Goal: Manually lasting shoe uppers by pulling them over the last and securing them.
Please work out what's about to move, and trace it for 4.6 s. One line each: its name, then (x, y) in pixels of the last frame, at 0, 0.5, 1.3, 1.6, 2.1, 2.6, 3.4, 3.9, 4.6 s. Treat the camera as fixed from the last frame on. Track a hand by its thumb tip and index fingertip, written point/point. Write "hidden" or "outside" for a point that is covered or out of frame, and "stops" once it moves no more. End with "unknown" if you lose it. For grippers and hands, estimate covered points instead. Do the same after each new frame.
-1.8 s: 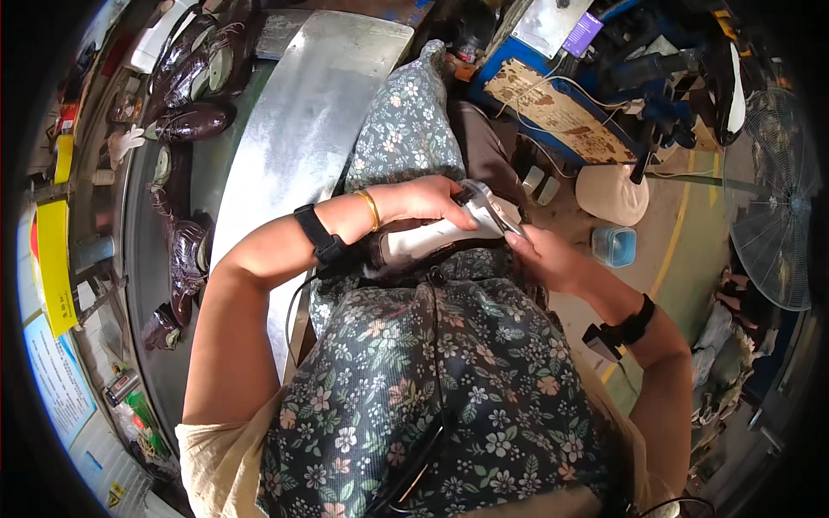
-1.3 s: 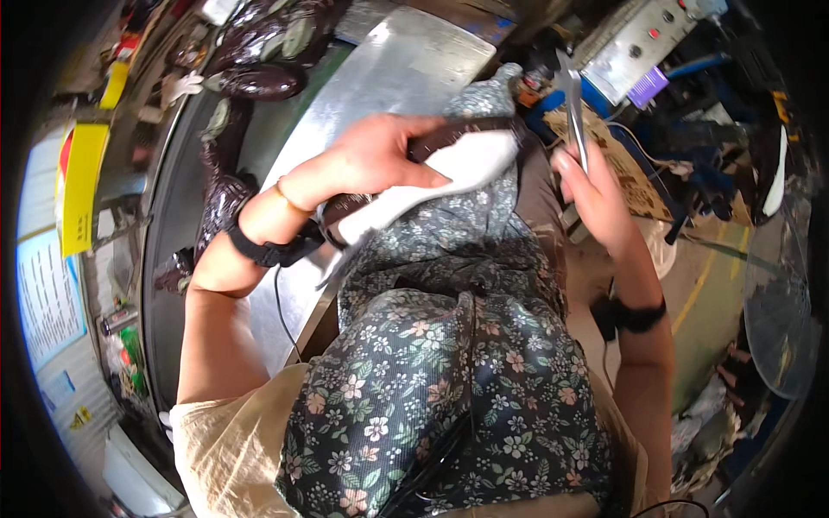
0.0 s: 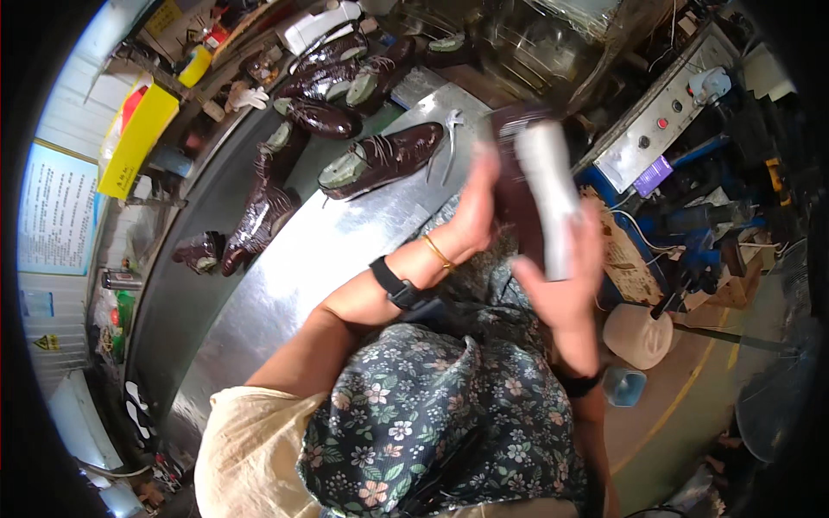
glossy burgundy lace-up shoe: (382, 159) (382, 159) (382, 159) (382, 159) (382, 159) (388, 155) (542, 225) (597, 228) (464, 293)
glossy burgundy lace-up shoe: (538, 192) (477, 270) (460, 242) (469, 245) (444, 224) (482, 77) (496, 69) (496, 69) hidden
left hand: (482, 148)/(523, 158) (477, 232)/(477, 206) (466, 258)/(452, 264) (450, 274)/(476, 216) (425, 183)/(451, 193) (376, 181)/(357, 151) (512, 311)/(540, 259) (532, 296)/(548, 259) (448, 297)/(450, 265)
right hand: (523, 264)/(568, 214) (530, 277)/(518, 259) (510, 186)/(499, 185) (545, 274)/(527, 221) (467, 314)/(495, 247) (483, 106)/(493, 89) (568, 249)/(539, 225) (594, 276)/(617, 221) (432, 161)/(446, 159)

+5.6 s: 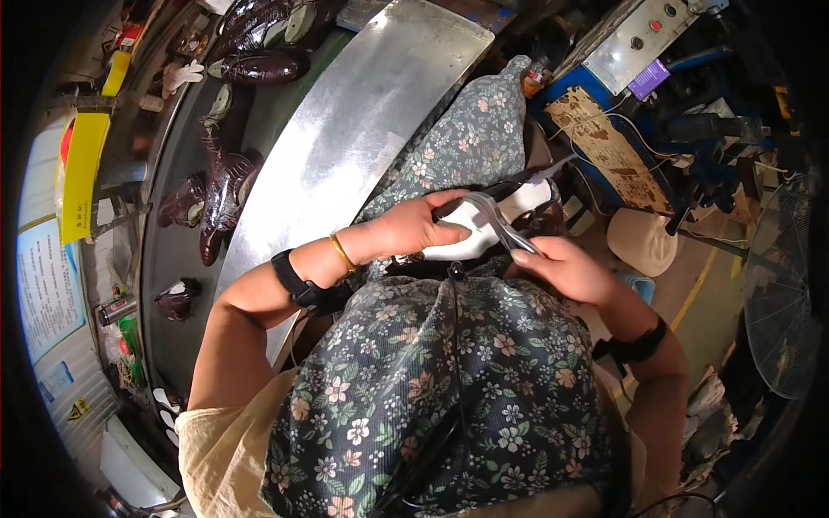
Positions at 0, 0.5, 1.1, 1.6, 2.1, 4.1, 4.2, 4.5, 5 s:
metal lasting pliers: (500, 224) (510, 226) (507, 231) (502, 248) (532, 269) (383, 80) stops
glossy burgundy lace-up shoe: (486, 223) (486, 219) (490, 216) (506, 212) (494, 241) (802, 166) (802, 168) (799, 170) (779, 146)
left hand: (469, 235)/(466, 196) (474, 237)/(474, 203) (472, 229)/(471, 198) (477, 237)/(477, 195) (500, 233)/(487, 196) (437, 211)/(452, 172) (439, 212)/(453, 175) (440, 227)/(454, 189) (282, 145)/(256, 119)
right hand: (512, 254)/(519, 272) (515, 257)/(521, 272) (523, 261)/(537, 277) (507, 269)/(519, 268) (527, 293)/(540, 293) (770, 166)/(784, 150) (770, 166)/(784, 149) (748, 155)/(773, 148) (761, 146)/(775, 139)

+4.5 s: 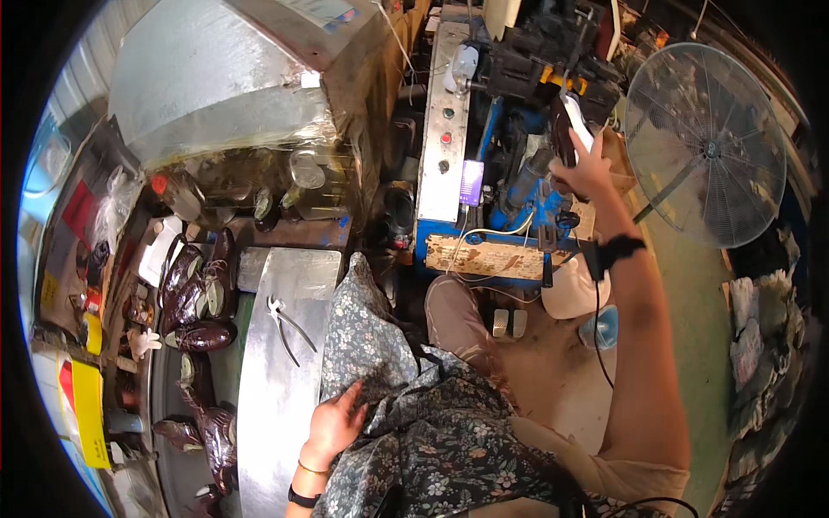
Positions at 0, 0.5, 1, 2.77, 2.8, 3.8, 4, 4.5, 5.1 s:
glossy burgundy lace-up shoe: (571, 136) (566, 128) hidden (542, 184) stops
glossy burgundy lace-up shoe: (194, 381) (194, 381) (193, 380) (382, 356) (380, 360) (364, 362) (354, 368) (360, 365) (377, 362)
left hand: (366, 410)/(360, 382) (244, 394)/(217, 378) (208, 388)/(188, 384) (361, 329)/(354, 305) (360, 331)/(355, 307) (313, 327)/(335, 331) (319, 335)/(317, 348) (305, 343)/(325, 334) (382, 363)/(340, 335)
right hand: (558, 165)/(573, 129) (573, 136)/(579, 113) (572, 123)/(564, 104) (404, 349)/(395, 349) (404, 348)/(396, 350) (365, 343)/(358, 344) (353, 355)/(367, 334) (361, 334)/(365, 335) (363, 276)/(344, 302)

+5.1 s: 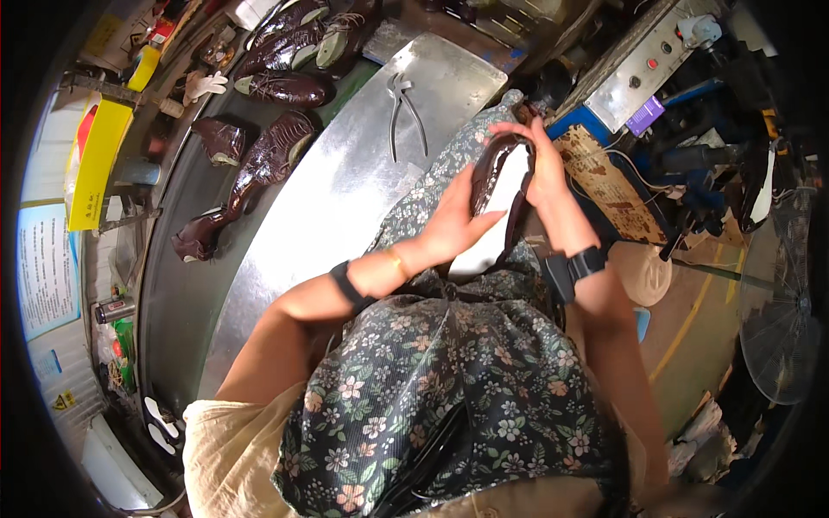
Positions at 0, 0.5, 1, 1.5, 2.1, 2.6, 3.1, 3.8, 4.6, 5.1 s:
glossy burgundy lace-up shoe: (758, 185) (750, 189) (730, 165) (487, 261) (527, 68) (491, 17) (491, 17) hidden hidden hidden
glossy burgundy lace-up shoe: (495, 207) (376, 126) (365, 157) (365, 157) (363, 153) (496, 131) (776, 173) (771, 177) (774, 163) (774, 163)
glossy burgundy lace-up shoe: (271, 158) (271, 158) (271, 158) (271, 158) (271, 158) (271, 158) (271, 158) (262, 154) (255, 151) (451, 158)
left hand: (506, 212)/(475, 154) (396, 181)/(342, 137) (486, 213)/(491, 200) (510, 260)/(493, 222) (367, 131)/(327, 111) (440, 142)/(437, 109) (418, 204)/(422, 185) (309, 183)/(296, 160) (246, 190)/(227, 166) (413, 150)/(431, 134)
right hand: (538, 114)/(498, 125) (734, 150)/(744, 139) (711, 189)/(741, 183) (549, 262)/(549, 221) (543, 98)/(546, 90) (520, 185)/(518, 123) (759, 192)/(778, 178) (745, 175)/(761, 171) (692, 137)/(694, 122) (529, 75)/(519, 55)

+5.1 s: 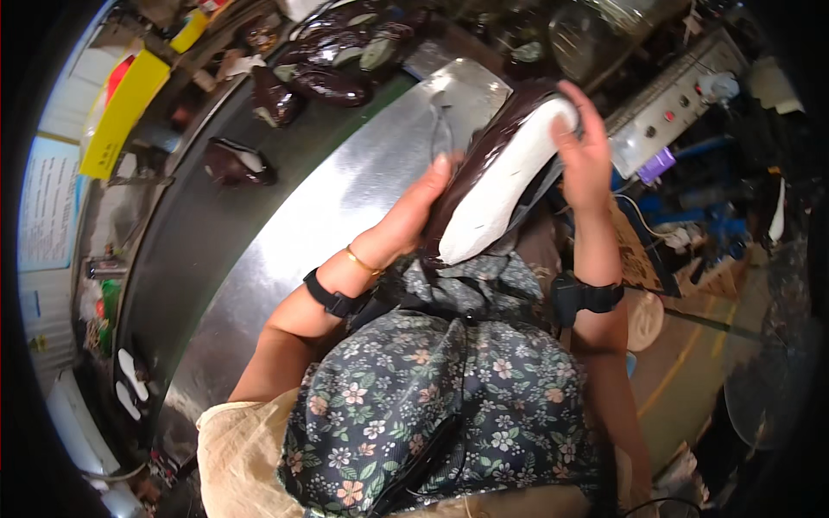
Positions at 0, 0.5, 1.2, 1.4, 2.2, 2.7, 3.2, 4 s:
glossy burgundy lace-up shoe: (499, 175) (491, 215) (492, 214) (504, 214) (504, 234) (474, 215) (482, 220) (483, 205)
left hand: (448, 165)/(462, 154) (523, 181)/(524, 147) (525, 174)/(524, 135) (545, 166)/(543, 138) (520, 185)/(519, 158) (476, 176)/(460, 170) (470, 130)/(469, 158) (468, 215)/(469, 185)
right hand: (565, 113)/(557, 94) (523, 154)/(518, 141) (533, 147)/(534, 137) (533, 201)/(536, 184) (516, 209)/(519, 214) (483, 213)/(505, 200) (532, 152)/(509, 171) (585, 135)/(576, 127)

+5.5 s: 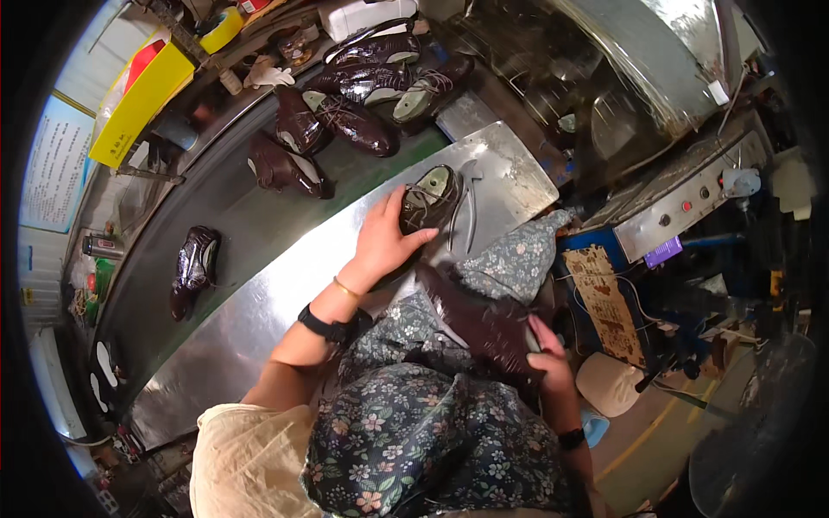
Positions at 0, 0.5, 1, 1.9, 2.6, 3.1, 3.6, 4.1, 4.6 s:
glossy burgundy lace-up shoe: (482, 324) (538, 107) (538, 107) hidden hidden hidden hidden hidden hidden
glossy burgundy lace-up shoe: (417, 220) (429, 220) (760, 342) (752, 335) (763, 308) (762, 332) stops
glossy burgundy lace-up shoe: (431, 91) (431, 91) (431, 91) (431, 91) (438, 88) (511, 320) (510, 315) (520, 312) (515, 324)
left hand: (422, 225)/(399, 187) (418, 191)/(416, 176) (467, 307)/(475, 274) (433, 237)/(432, 211) (432, 120)/(407, 107) (509, 272)/(500, 224) (529, 280)/(525, 232) (535, 287)/(531, 240) (536, 287)/(546, 252)
right hand: (533, 358)/(523, 312) (475, 219)/(484, 160) (731, 346)/(761, 330) (731, 329)/(752, 317) (757, 311)/(773, 297) (503, 276)/(530, 233) (534, 259)/(534, 242) (537, 259)/(534, 244) (534, 311)/(537, 293)

